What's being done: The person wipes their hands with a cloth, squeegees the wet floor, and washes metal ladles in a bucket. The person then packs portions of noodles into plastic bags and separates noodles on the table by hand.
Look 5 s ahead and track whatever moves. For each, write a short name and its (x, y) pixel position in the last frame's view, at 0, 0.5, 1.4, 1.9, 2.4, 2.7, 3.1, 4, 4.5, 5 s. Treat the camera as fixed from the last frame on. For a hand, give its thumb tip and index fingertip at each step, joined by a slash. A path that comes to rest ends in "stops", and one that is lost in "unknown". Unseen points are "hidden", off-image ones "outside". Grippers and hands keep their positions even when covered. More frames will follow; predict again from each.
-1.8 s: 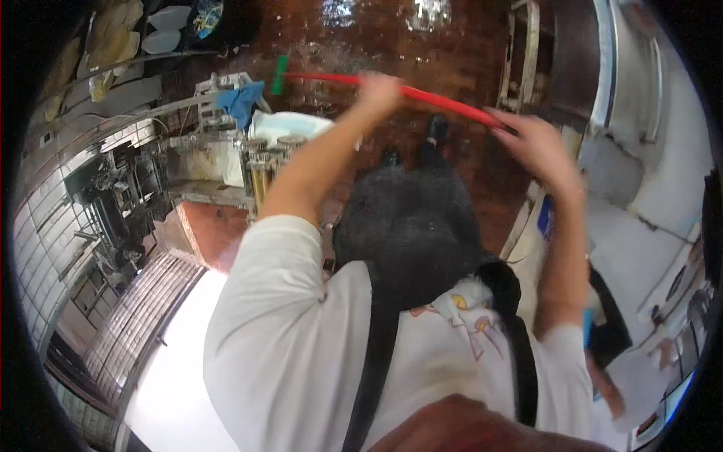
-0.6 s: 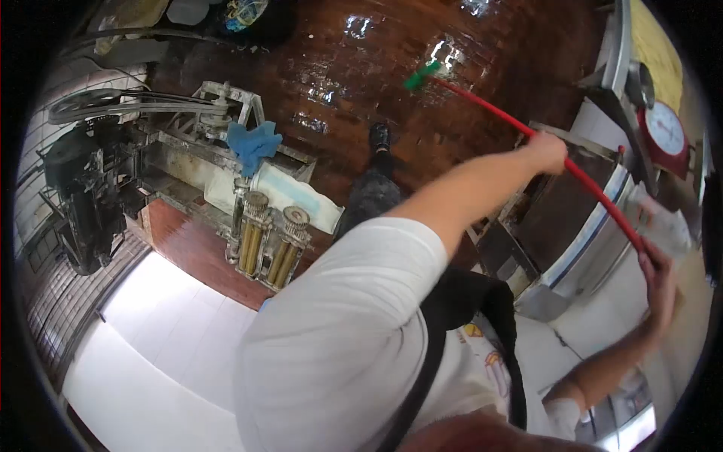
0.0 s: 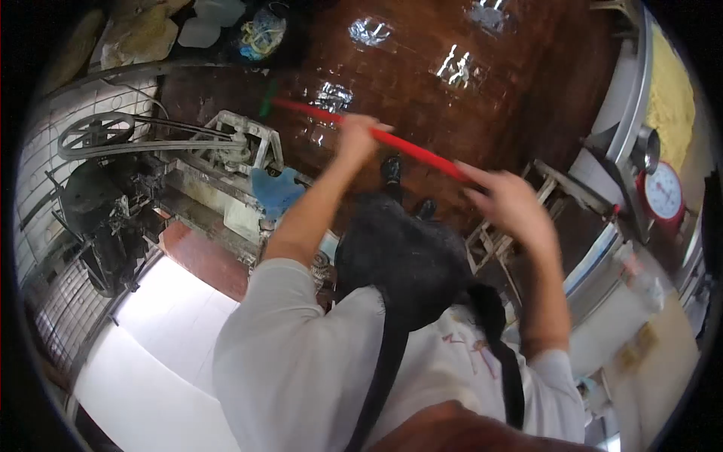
red-handled floor squeegee with green head: (359, 127) (315, 104) (580, 55) outside outside hidden hidden hidden hidden hidden
left hand: (387, 131)/(376, 133) (334, 100)/(323, 96) (611, 80)/(600, 72) outside outside unknown
right hand: (472, 199)/(464, 168) (409, 129)/(403, 116) (687, 149)/(680, 126) outside unknown

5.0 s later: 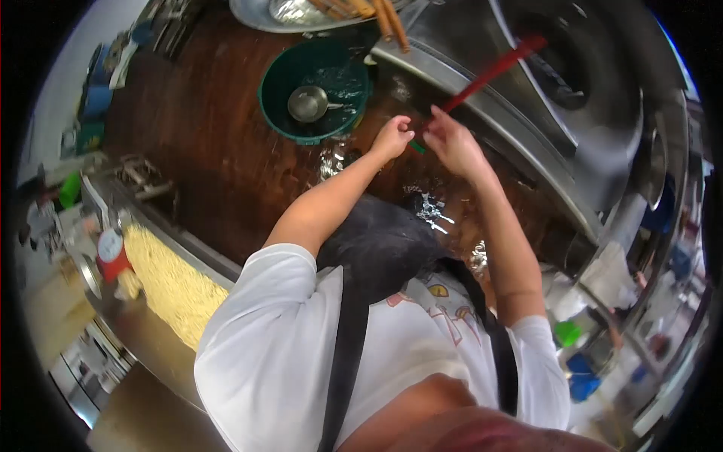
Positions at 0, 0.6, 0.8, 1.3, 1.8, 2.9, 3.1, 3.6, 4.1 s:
metal ladle: (310, 104) (310, 104) (308, 106) (317, 102) (336, 92) (261, 52) (237, 10) outside outside
left hand: (412, 132)/(406, 120) (328, 105)/(335, 111) (325, 104)/(336, 102) (333, 105)/(333, 110) (330, 114)/(329, 113) (270, 94)/(264, 89) (240, 51)/(229, 51) outside/(227, 4) outside
right hand: (428, 139)/(435, 111) (384, 65)/(396, 34) (391, 68)/(398, 38) (395, 71)/(409, 42) (399, 71)/(407, 42) (345, 66)/(343, 63) (309, 17)/(310, 13) outside outside

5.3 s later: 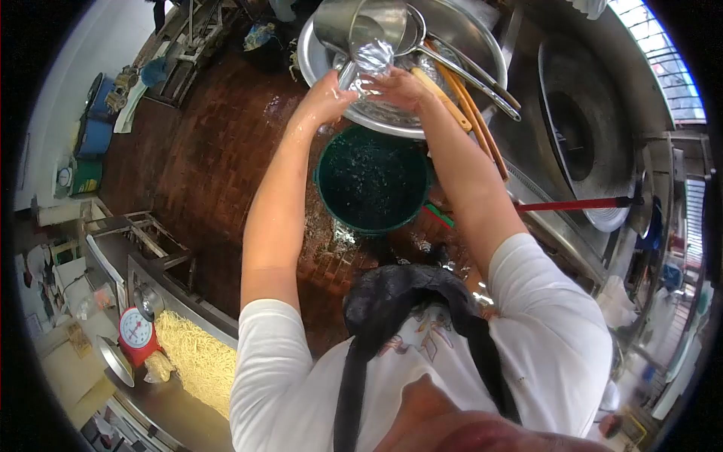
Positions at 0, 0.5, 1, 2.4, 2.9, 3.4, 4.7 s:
metal ladle: (361, 28) (372, 25) (370, 84) (370, 84) hidden hidden hidden
left hand: (356, 91)/(341, 83) (376, 84)/(358, 71) (365, 149)/(365, 157) (266, 371)/(246, 361) (234, 396)/(230, 396) (213, 385)/(212, 387) (222, 432)/(219, 416)
right hand: (373, 74)/(365, 70) (418, 77)/(416, 76) (456, 117)/(454, 118) (295, 222)/(290, 200) (195, 255)/(195, 249) (97, 316)/(93, 313) (189, 399)/(196, 404)

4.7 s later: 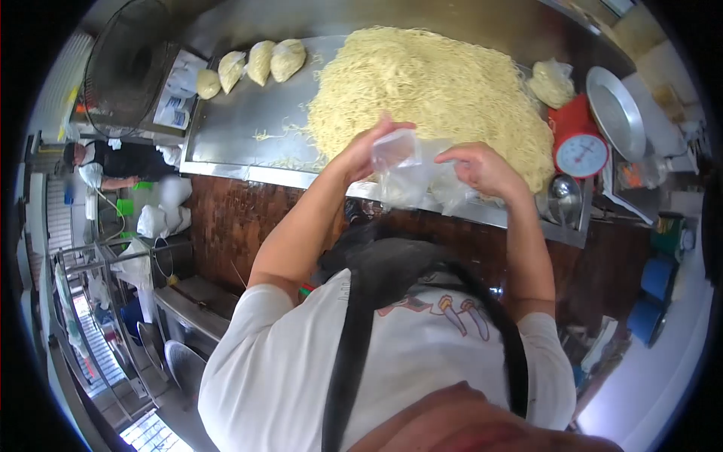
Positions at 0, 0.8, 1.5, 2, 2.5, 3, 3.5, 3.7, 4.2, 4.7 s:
clear plastic bag: (416, 172) (248, 120) (266, 139) (290, 46) (268, 47) (290, 85) (291, 93) (290, 95) (285, 103) (301, 122)
handful of yellow noodles: hidden (354, 62) (365, 79) (292, 3) (296, 43) (288, 86) (288, 93) (286, 94) (281, 101) (299, 122)
left hand: (389, 120)/(409, 133) (234, 105)/(242, 102) (243, 105)/(243, 104) (250, 41)/(249, 43) (281, 85)/(281, 78) (290, 103)/(292, 104) (298, 111)/(299, 111) (303, 95)/(305, 96) (305, 99)/(307, 100) (312, 119)/(317, 106)
right hand: (458, 169)/(446, 159) (352, 65)/(360, 48) (366, 84)/(370, 58) outside (283, 52)/(287, 46) (309, 99)/(303, 93) (306, 97)/(308, 95) (304, 93)/(300, 98) (295, 100)/(298, 97) (324, 115)/(318, 102)

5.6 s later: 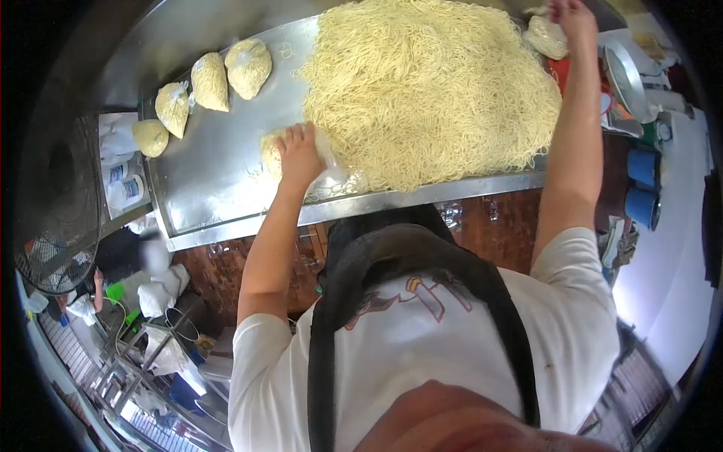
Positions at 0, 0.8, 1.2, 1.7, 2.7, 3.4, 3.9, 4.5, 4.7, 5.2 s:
clear plastic bag: (296, 156) (233, 158) (265, 135) (268, 136) (263, 189) (258, 161) (266, 166) (287, 155) (305, 162) (454, 165)
handful of yellow noodles: (282, 155) (275, 111) (264, 128) (263, 140) (263, 195) (256, 158) (269, 162) (284, 149) (299, 161) (452, 164)
left hand: (315, 157)/(307, 126) (207, 156)/(209, 125) (269, 152)/(275, 129) (297, 140)/(295, 140) (261, 175)/(257, 158) (281, 181)/(256, 163) (248, 153)/(256, 155) (234, 147)/(242, 150) (251, 148)/(258, 149) (430, 107)/(434, 113)
right hand: outside/(552, 2) (425, 58)/(416, 44) (433, 46)/(426, 33) (287, 135)/(279, 131) (316, 109)/(303, 92) (413, 34)/(406, 26) (282, 158)/(278, 151) (317, 123)/(318, 110) (377, 87)/(358, 82) (510, 96)/(512, 68)

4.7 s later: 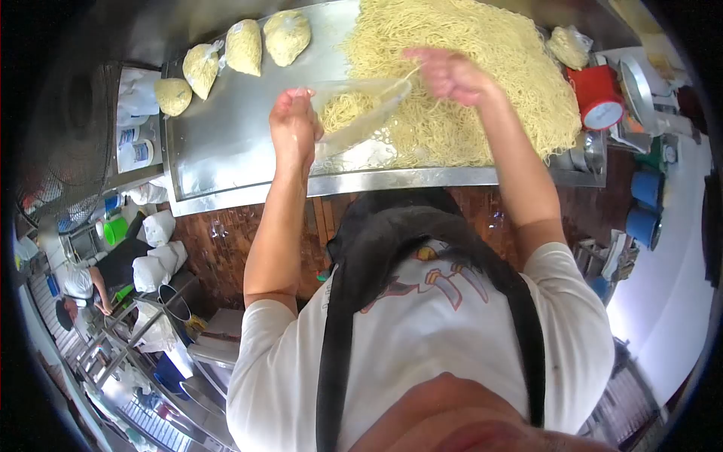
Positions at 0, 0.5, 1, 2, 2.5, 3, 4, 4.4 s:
clear plastic bag: (352, 113) (499, 128) (679, 116) (667, 128) (661, 154) (566, 169) (548, 176) (547, 174)
handful of yellow noodles: (347, 112) (497, 127) (679, 124) (668, 128) (661, 155) (629, 161) (546, 179) (545, 174)
left hand: (300, 91)/(307, 94) (486, 70)/(487, 77) unknown
right hand: (430, 56)/(411, 50) (539, 86)/(540, 65) unknown

